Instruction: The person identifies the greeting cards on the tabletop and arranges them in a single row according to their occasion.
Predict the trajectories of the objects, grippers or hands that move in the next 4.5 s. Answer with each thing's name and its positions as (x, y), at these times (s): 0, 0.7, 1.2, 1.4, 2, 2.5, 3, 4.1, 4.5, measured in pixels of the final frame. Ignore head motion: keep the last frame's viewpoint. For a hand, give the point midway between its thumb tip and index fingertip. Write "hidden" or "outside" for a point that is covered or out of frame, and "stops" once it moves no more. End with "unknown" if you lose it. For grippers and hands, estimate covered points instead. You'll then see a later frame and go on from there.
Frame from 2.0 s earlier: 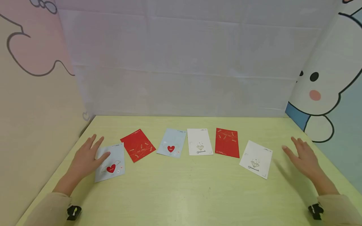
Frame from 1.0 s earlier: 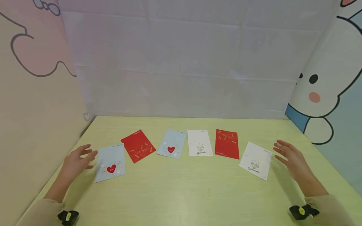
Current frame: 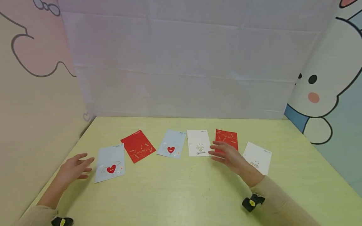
left hand: (89, 157) (90, 158) (91, 158) (92, 158) (94, 159) (95, 159) (96, 160) (100, 161) (103, 161)
right hand: (213, 144) (179, 146) (158, 149) (150, 152) (130, 159) (127, 160) (123, 162) (122, 164) (122, 165)

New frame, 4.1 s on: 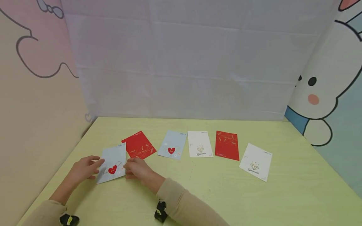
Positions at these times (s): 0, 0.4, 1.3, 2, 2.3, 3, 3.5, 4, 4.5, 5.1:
light blue card with red heart: (113, 163) (115, 165) (120, 164) (120, 179) (116, 186) (111, 188) (110, 190) (110, 192) stops
left hand: (101, 161) (104, 162) (108, 163) (109, 176) (104, 181) (100, 184) (100, 184) (100, 183) (100, 182) (107, 166)
right hand: (123, 164) (123, 165) (131, 162) (135, 177) (131, 182) (127, 186) (126, 186) (125, 186) (125, 185) (141, 169)

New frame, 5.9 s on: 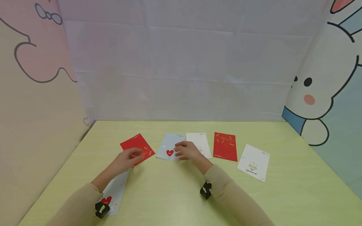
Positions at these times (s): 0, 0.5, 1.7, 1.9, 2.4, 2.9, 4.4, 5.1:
light blue card with red heart: (171, 147) (171, 147) (170, 148) (170, 148) (171, 146) (171, 146) (154, 169) (141, 184)
left hand: (142, 155) (156, 146) (159, 143) (160, 143) (161, 142) (161, 142) (141, 166) (130, 180)
right hand: (173, 148) (182, 142) (182, 143) (183, 143) (182, 143) (181, 143) (167, 162) (155, 174)

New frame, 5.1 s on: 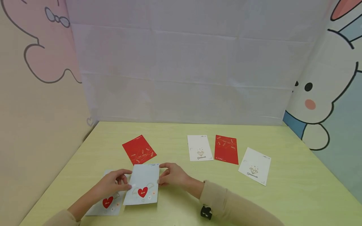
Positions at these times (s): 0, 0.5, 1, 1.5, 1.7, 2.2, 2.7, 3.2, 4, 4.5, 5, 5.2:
light blue card with red heart: (143, 185) (143, 189) (141, 192) stops
left hand: (132, 180) (131, 187) (131, 187) (131, 186) (131, 186) (131, 186) (132, 178) (129, 155) (126, 150) (126, 150) stops
right hand: (157, 174) (155, 178) (154, 180) (153, 182) (153, 181) (152, 181) (155, 174) (168, 155) (164, 146) (159, 148) stops

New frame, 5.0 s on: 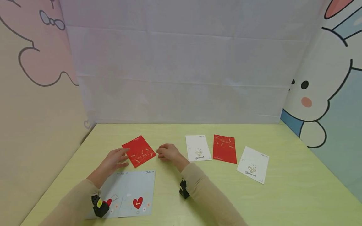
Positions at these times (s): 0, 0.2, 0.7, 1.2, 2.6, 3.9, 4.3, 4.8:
red card with gold pattern: (139, 151) (139, 151) (139, 150) (141, 148) (154, 148) (170, 158) (175, 165) (176, 178)
left hand: (125, 150) (126, 150) (128, 150) (130, 149) (142, 149) (158, 158) (163, 166) (164, 180)
right hand: (157, 149) (155, 151) (154, 152) (155, 152) (164, 149) (182, 158) (187, 165) (189, 176)

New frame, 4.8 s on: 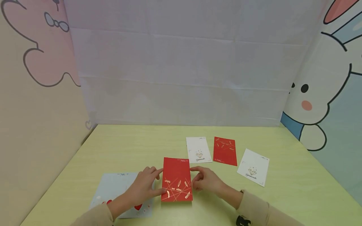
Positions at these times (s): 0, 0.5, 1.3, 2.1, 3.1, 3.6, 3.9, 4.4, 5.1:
red card with gold pattern: (176, 180) (177, 189) (176, 191) stops
left hand: (165, 181) (165, 191) (163, 195) (166, 187) (181, 157) (192, 147) (200, 146) (214, 148) (217, 150)
right hand: (189, 177) (189, 184) (187, 188) (191, 179) (226, 148) (239, 144) (240, 146) (240, 149) (240, 151)

